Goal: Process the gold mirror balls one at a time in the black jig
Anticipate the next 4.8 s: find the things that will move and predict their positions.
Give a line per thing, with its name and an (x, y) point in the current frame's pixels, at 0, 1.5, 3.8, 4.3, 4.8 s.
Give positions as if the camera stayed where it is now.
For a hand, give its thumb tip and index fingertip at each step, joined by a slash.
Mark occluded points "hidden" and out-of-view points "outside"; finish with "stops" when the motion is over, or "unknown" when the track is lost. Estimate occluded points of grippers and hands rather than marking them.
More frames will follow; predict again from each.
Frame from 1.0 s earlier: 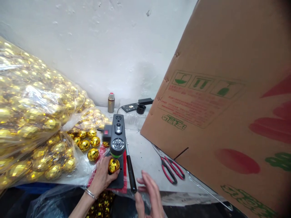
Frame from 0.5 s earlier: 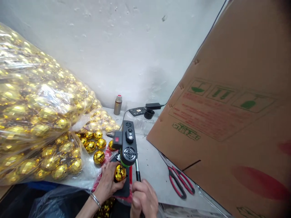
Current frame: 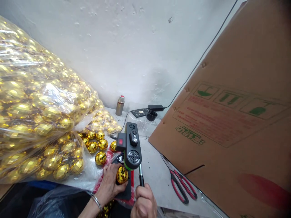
gold mirror ball: (100, 159) (100, 159) (122, 175) stops
left hand: (122, 180)/(122, 169) (104, 185)/(104, 171) (124, 181)/(123, 167) stops
right hand: (145, 206)/(133, 206) (147, 189)/(137, 202) (141, 198)/(132, 203) unknown

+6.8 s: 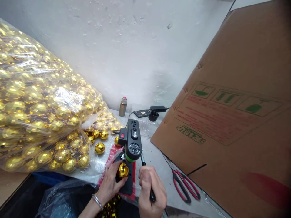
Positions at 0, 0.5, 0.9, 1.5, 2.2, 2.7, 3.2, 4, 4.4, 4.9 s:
gold mirror ball: (100, 148) (100, 148) (100, 148) (100, 148) (100, 148) (99, 148) (108, 155) (124, 170) stops
black jig lever handle: (145, 167) (141, 173) (142, 174) (141, 175) (143, 171) (143, 169) (145, 165) (142, 172) (141, 174) (142, 175)
left hand: (124, 176)/(122, 163) (126, 178)/(126, 165) (125, 178)/(126, 166) (126, 179)/(125, 165) (127, 179)/(125, 164) (104, 151)/(104, 142) unknown
right hand: (144, 172)/(138, 183) (142, 184)/(133, 194) (141, 189)/(132, 194) (141, 188)/(132, 193) (142, 181)/(135, 188) (142, 176)/(135, 186) (145, 167)/(139, 178) (143, 181)/(135, 191) (141, 187)/(133, 194) (142, 187)/(133, 191)

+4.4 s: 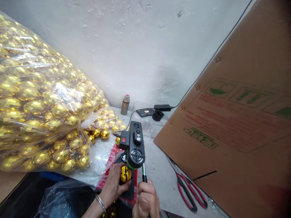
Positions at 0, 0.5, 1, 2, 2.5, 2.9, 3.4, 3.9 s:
gold mirror ball: (118, 142) (118, 142) (118, 142) (118, 142) (120, 156) (122, 170) (125, 173) (126, 174)
black jig lever handle: (145, 181) (145, 181) (145, 180) (147, 178) (149, 176) (149, 175) (148, 177) (145, 181)
left hand: (128, 180)/(126, 168) (127, 181)/(126, 166) (128, 179)/(126, 165) (118, 145)/(117, 140) unknown
right hand: (144, 197)/(135, 203) (145, 197)/(135, 199) (143, 194)/(133, 199) (147, 187)/(138, 203) (149, 183)/(141, 197) (148, 180)/(141, 193) (150, 184)/(142, 200) (146, 195)/(136, 204)

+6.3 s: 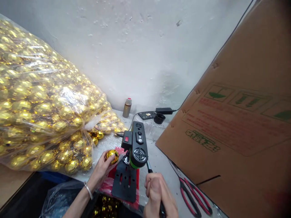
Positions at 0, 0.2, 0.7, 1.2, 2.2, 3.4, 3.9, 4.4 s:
gold mirror ball: (112, 157) (118, 169) (126, 174) (126, 179) (128, 174) (126, 183) hidden hidden
black jig lever handle: (151, 174) (151, 173) (151, 175) (150, 176) (147, 183) (150, 176) stops
left hand: (114, 152)/(113, 151) (121, 170)/(117, 161) (127, 181)/(126, 166) (127, 187)/(127, 170) (129, 183)/(129, 171) (128, 194)/(128, 175) (103, 136)/(102, 132) (112, 153)/(111, 143)
right hand: (153, 178)/(145, 195) (154, 177)/(145, 193) (152, 181)/(143, 195) (152, 182)/(144, 197) (147, 198)/(138, 206) (152, 182)/(143, 196) unknown

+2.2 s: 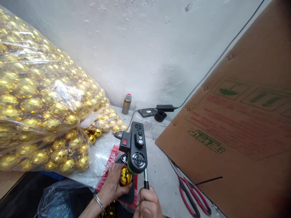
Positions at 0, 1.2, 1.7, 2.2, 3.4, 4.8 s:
gold mirror ball: hidden hidden hidden (104, 155) (126, 177) (125, 177)
black jig lever handle: (147, 187) (151, 182) (151, 183) (151, 184) (151, 184) (146, 188)
left hand: (127, 182)/(127, 170) (126, 193)/(127, 174) (101, 133)/(100, 129) (110, 152)/(109, 141) (129, 179)/(127, 168) (128, 181)/(127, 169)
right hand: (147, 204)/(136, 212) (153, 190)/(143, 205) unknown

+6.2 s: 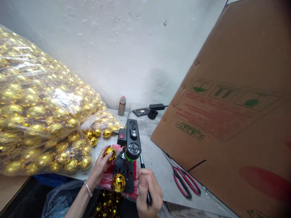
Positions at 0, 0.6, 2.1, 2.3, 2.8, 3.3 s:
gold mirror ball: (110, 154) (114, 164) (124, 169) stops
black jig lever handle: (143, 169) (143, 169) (145, 163) (145, 164) (143, 171) (143, 172)
left hand: (112, 151)/(111, 146) (116, 163)/(113, 156) (127, 178)/(126, 165) stops
right hand: (142, 177)/(137, 187) (142, 178)/(136, 189) (146, 167)/(140, 177) (145, 170)/(140, 182) (144, 181)/(136, 191) (144, 184)/(134, 191)

